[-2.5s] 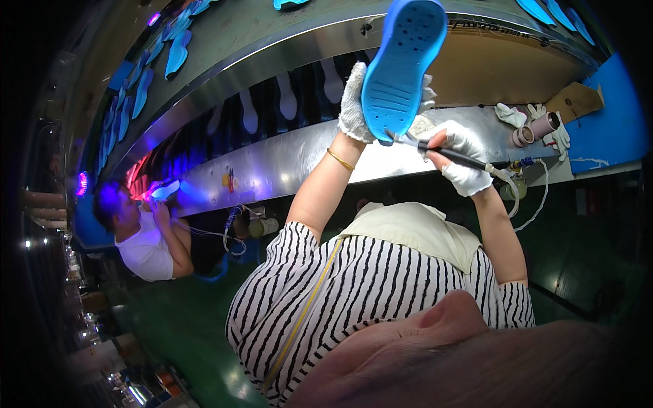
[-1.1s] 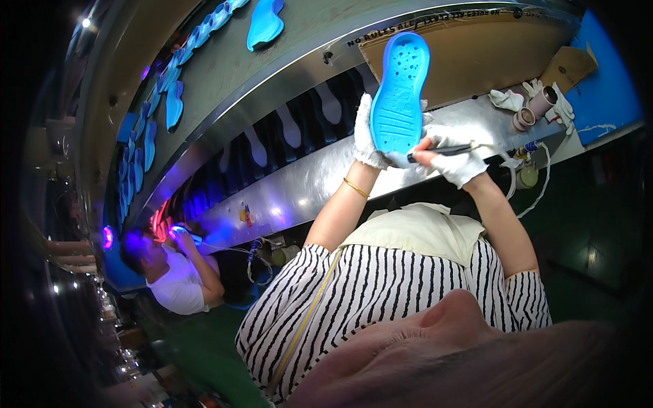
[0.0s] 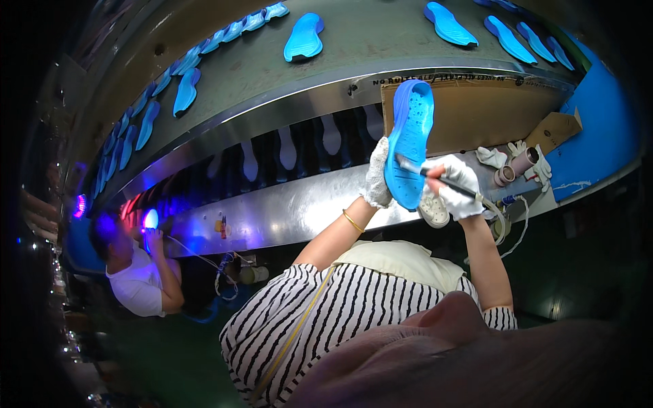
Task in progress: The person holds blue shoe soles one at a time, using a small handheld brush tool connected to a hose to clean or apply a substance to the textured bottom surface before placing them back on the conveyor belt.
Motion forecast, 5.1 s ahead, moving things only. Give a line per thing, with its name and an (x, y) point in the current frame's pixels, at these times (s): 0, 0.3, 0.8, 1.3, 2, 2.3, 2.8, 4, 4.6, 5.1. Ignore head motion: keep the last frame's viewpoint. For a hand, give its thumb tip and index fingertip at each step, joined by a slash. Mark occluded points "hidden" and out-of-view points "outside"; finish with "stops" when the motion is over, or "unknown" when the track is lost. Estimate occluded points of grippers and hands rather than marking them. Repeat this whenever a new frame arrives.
hose-fed brush with black handle: (441, 180) (453, 159) (471, 197) (489, 195) (451, 169) (440, 181) (376, 177) (397, 206) (385, 211) (398, 205)
blue shoe sole: (408, 145) (412, 141) (402, 99) (388, 32) stops
blue shoe sole: (304, 37) (304, 37) (304, 37) (311, 28) (283, 137) (333, 208) (367, 198) (350, 173) (319, 154) (376, 160)
left hand: (384, 138)/(412, 137) (389, 133)/(407, 124) (374, 77)/(412, 80) (338, 54)/(345, 35) (194, 116)/(225, 120) (288, 157)/(337, 152) (322, 165)/(365, 153) (316, 168)/(375, 160) (279, 166)/(350, 133) (365, 148)/(384, 142)
right hand: (435, 180)/(438, 175) (449, 162)/(448, 158) (457, 187)/(459, 181) (476, 189)/(481, 186) (441, 171)/(446, 158) (425, 181)/(431, 169) (369, 179)/(374, 174) (389, 208)/(390, 203) (379, 216)/(380, 211) (395, 216)/(394, 208)

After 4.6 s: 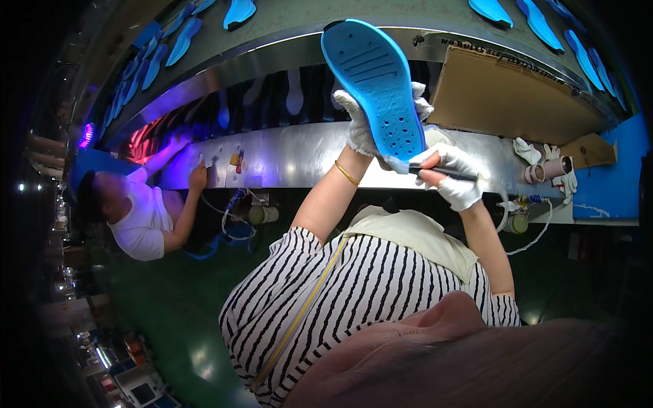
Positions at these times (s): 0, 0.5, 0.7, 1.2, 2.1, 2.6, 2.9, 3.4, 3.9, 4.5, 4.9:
hose-fed brush with black handle: (434, 170) (444, 167) (443, 166) (449, 166) (492, 137) (454, 151) (454, 151) (447, 164) (451, 165) (452, 171) (451, 190)
blue shoe sole: (380, 94) (438, 115) (439, 118) (429, 122) (430, 147) (433, 139) (428, 131) (413, 118) (429, 102) (436, 92) (446, 94)
left hand: (330, 98)/(415, 81) (430, 101)/(442, 101) (444, 95)/(444, 107) (444, 99)/(441, 110) (419, 114)/(446, 121) (406, 105)/(445, 113) (402, 99)/(441, 106) (384, 85)/(429, 93) (381, 94)/(440, 92) (390, 79)/(446, 84) (400, 73)/(450, 85)
right hand: (426, 174)/(428, 169) (438, 178)/(439, 169) (437, 174)/(436, 168) (444, 173)/(442, 168) (476, 130)/(486, 129) (447, 143)/(454, 141) (445, 148)/(450, 144) (435, 163)/(439, 158) (441, 161)/(444, 157) (441, 174)/(444, 168) (441, 190)/(444, 184)

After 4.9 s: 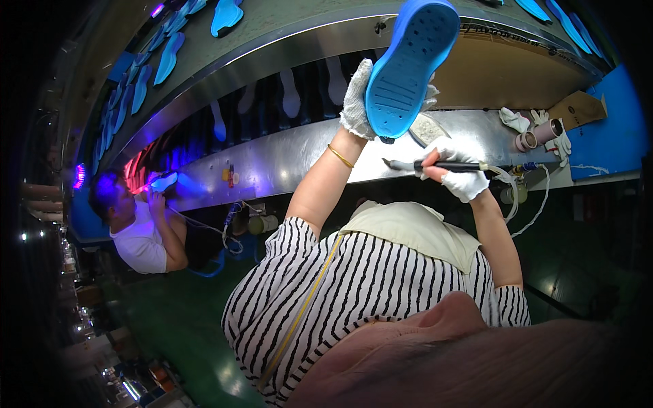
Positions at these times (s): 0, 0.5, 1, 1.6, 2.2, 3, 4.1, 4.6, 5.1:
hose-fed brush with black handle: (437, 166) (432, 144) (460, 134) (458, 122) (479, 109) (492, 118) (462, 129) (465, 130) (439, 133)
blue shoe sole: (409, 69) (438, 97) (433, 116) (432, 93) (431, 97) (428, 17) outside stops
blue shoe sole: (227, 14) (227, 14) (227, 14) (227, 14) (227, 14) (227, 14) (251, 30) (374, 149) (412, 143)
left hand: (364, 60)/(417, 63) (412, 69)/(428, 83) (430, 82)/(436, 103) (398, 79)/(439, 84) (399, 81)/(436, 86) outside/(432, 4) (160, 58)/(186, 40) (339, 83)/(398, 93) (376, 93)/(420, 98)
right hand: (427, 169)/(428, 162) (422, 155)/(422, 148) (450, 148)/(451, 142) (441, 120)/(443, 120) (468, 96)/(466, 97) (480, 124)/(483, 121) (447, 129)/(453, 123) (450, 125)/(460, 116) (423, 128)/(433, 119)

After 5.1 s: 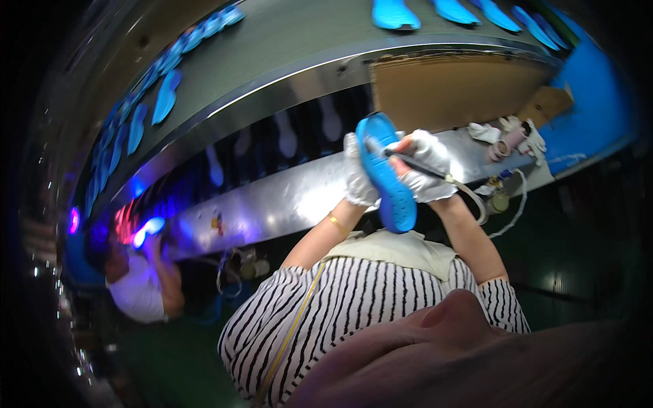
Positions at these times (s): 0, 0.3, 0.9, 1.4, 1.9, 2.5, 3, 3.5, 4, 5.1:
hose-fed brush with black handle: (408, 160) (394, 178) (421, 188) (404, 184) (407, 160) (387, 175) (393, 151) (410, 143) (402, 158) (403, 159)
blue shoe sole: (386, 173) (370, 172) (383, 178) (350, 130) (330, 121) (355, 138) (356, 144) (325, 153) (375, 168) (345, 147)
left hand: (349, 134)/(388, 131) (337, 133)/(383, 130) (354, 156)/(391, 163) (312, 135)/(372, 117) (297, 143)/(360, 104) (352, 113)/(362, 119) (358, 113)/(365, 123) (293, 129)/(331, 123) (340, 148)/(378, 141) (297, 138)/(354, 120)
right hand: (394, 158)/(401, 148) (390, 175)/(395, 168) (403, 192)/(406, 187) (386, 192)/(385, 187) (398, 172)/(401, 161) (386, 186)/(385, 180) (391, 168)/(390, 162) (398, 151)/(402, 144) (387, 155)/(390, 145) (392, 165)/(394, 161)

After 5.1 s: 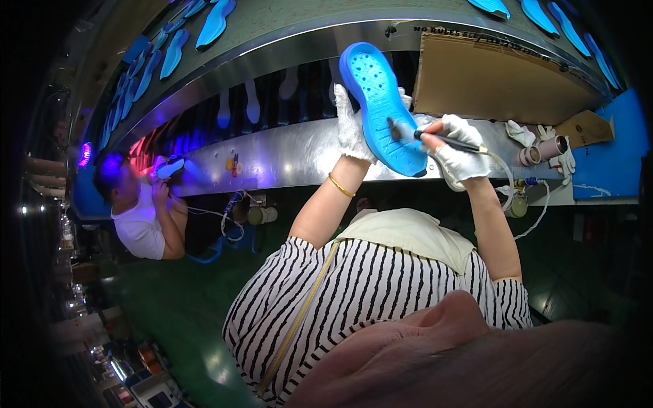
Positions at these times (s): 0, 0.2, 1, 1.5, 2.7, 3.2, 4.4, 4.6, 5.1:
hose-fed brush with black handle: (439, 138) (455, 132) (435, 152) (443, 155) (435, 163) (435, 163) (463, 158) (496, 118) (461, 167)
blue shoe sole: (383, 109) (400, 99) (393, 74) (402, 70) (426, 89) (424, 94) (423, 107) (438, 114) (427, 103)
left hand: (335, 89)/(398, 85) (349, 97)/(419, 94) (345, 74)/(409, 68) (350, 59)/(413, 63) (385, 72)/(434, 84) (386, 85)/(435, 91) (391, 91)/(429, 100) (408, 100)/(431, 95) (396, 85)/(435, 94)
right hand: (426, 141)/(429, 137) (438, 134)/(443, 129) (421, 156)/(424, 151) (427, 162)/(433, 157) (418, 167)/(421, 162) (419, 157)/(420, 154) (456, 157)/(459, 151) (485, 121)/(485, 115) (458, 161)/(455, 154)

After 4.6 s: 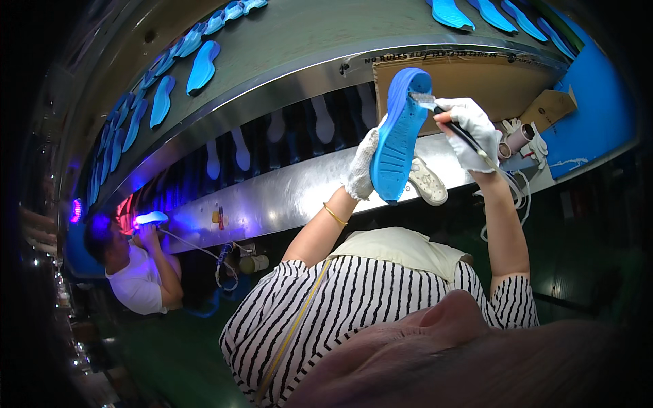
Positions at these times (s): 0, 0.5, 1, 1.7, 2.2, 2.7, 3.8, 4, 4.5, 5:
hose-fed brush with black handle: (454, 125) (432, 177) (438, 142) (432, 88) (485, 109) (485, 130) (439, 146) (434, 151) (397, 156) (388, 183)
blue shoe sole: (400, 135) (389, 127) (402, 143) (396, 169) (406, 143) (361, 2) stops
blue shoe sole: (203, 66) (203, 66) (203, 66) (203, 66) (203, 66) (203, 66) (309, 176) (354, 178) (378, 170) (362, 174)
left hand: (373, 129)/(394, 120) (361, 117)/(397, 119) (365, 132)/(408, 136) (386, 174)/(402, 165) (381, 142)/(410, 126) (378, 24)/(390, 23) (258, 99)/(285, 116) (309, 126)/(359, 126) (335, 129)/(383, 129) (322, 133)/(369, 132)
right hand: (445, 131)/(443, 125) (428, 173)/(424, 167) (427, 146)/(428, 140) (440, 85)/(437, 82) (496, 109)/(487, 106) (495, 132)/(493, 130) (436, 144)/(442, 133) (423, 153)/(430, 142) (383, 155)/(389, 144) (378, 186)/(381, 178)

